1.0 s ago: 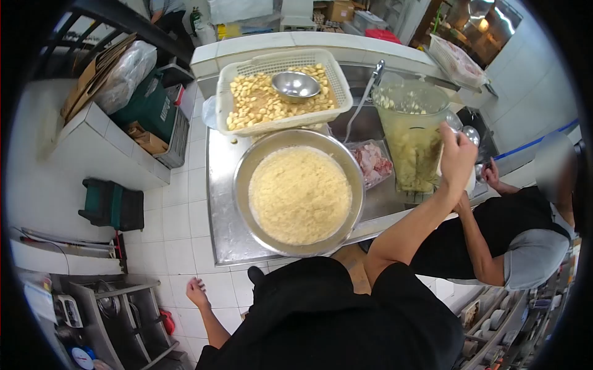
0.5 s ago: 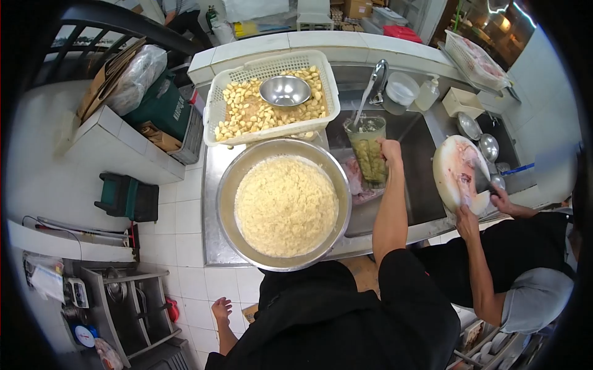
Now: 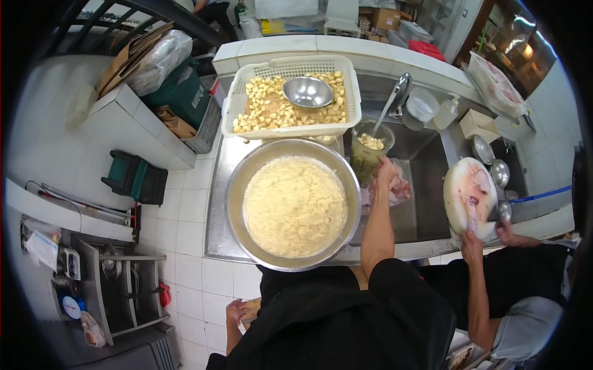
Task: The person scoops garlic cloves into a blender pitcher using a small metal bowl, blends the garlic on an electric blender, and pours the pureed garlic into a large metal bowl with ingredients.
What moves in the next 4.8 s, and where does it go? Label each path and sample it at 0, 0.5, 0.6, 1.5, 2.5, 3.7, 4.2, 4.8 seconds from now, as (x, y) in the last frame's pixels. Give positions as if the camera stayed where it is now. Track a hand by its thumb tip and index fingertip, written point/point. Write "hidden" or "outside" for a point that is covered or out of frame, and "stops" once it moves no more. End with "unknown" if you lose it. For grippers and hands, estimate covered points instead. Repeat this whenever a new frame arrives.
clear blender pitcher with garlic: (370, 151) (379, 150) (380, 151) (380, 152) (382, 147) (379, 152) (416, 159) (220, 190)
left hand: (239, 302)/(241, 299) (245, 308)/(246, 305) (245, 306)/(246, 303) (241, 296)/(244, 294) (244, 296)/(246, 293) (245, 295)/(246, 292) (218, 253)/(222, 255) (142, 236)/(142, 222)
right hand: (383, 155)/(381, 161) (389, 155)/(386, 161) (390, 157)/(388, 162) (391, 157)/(388, 163) (395, 152)/(392, 158) (393, 159)/(392, 165) (446, 182)/(445, 199) (264, 154)/(252, 168)

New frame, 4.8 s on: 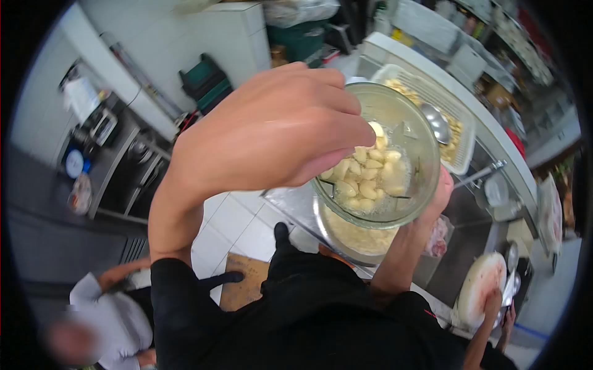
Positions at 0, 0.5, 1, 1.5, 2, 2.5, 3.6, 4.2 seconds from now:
clear blender pitcher with garlic: (375, 157) (268, 154) (293, 166) (292, 170) (293, 171) (297, 171) (136, 85) (81, 97)
left hand: (335, 149)/(354, 138) (244, 136)/(245, 135) (284, 145)/(282, 146) (294, 126)/(299, 119) (297, 122)/(294, 129) (264, 99)/(265, 104) (176, 215)/(189, 224) (156, 197)/(161, 200)
right hand: (432, 158)/(420, 161) (309, 166)/(309, 178) (309, 196)/(307, 208) (307, 197)/(303, 206) (307, 198)/(303, 204) (312, 200)/(301, 206) (150, 67)/(151, 75) (88, 81)/(89, 84)

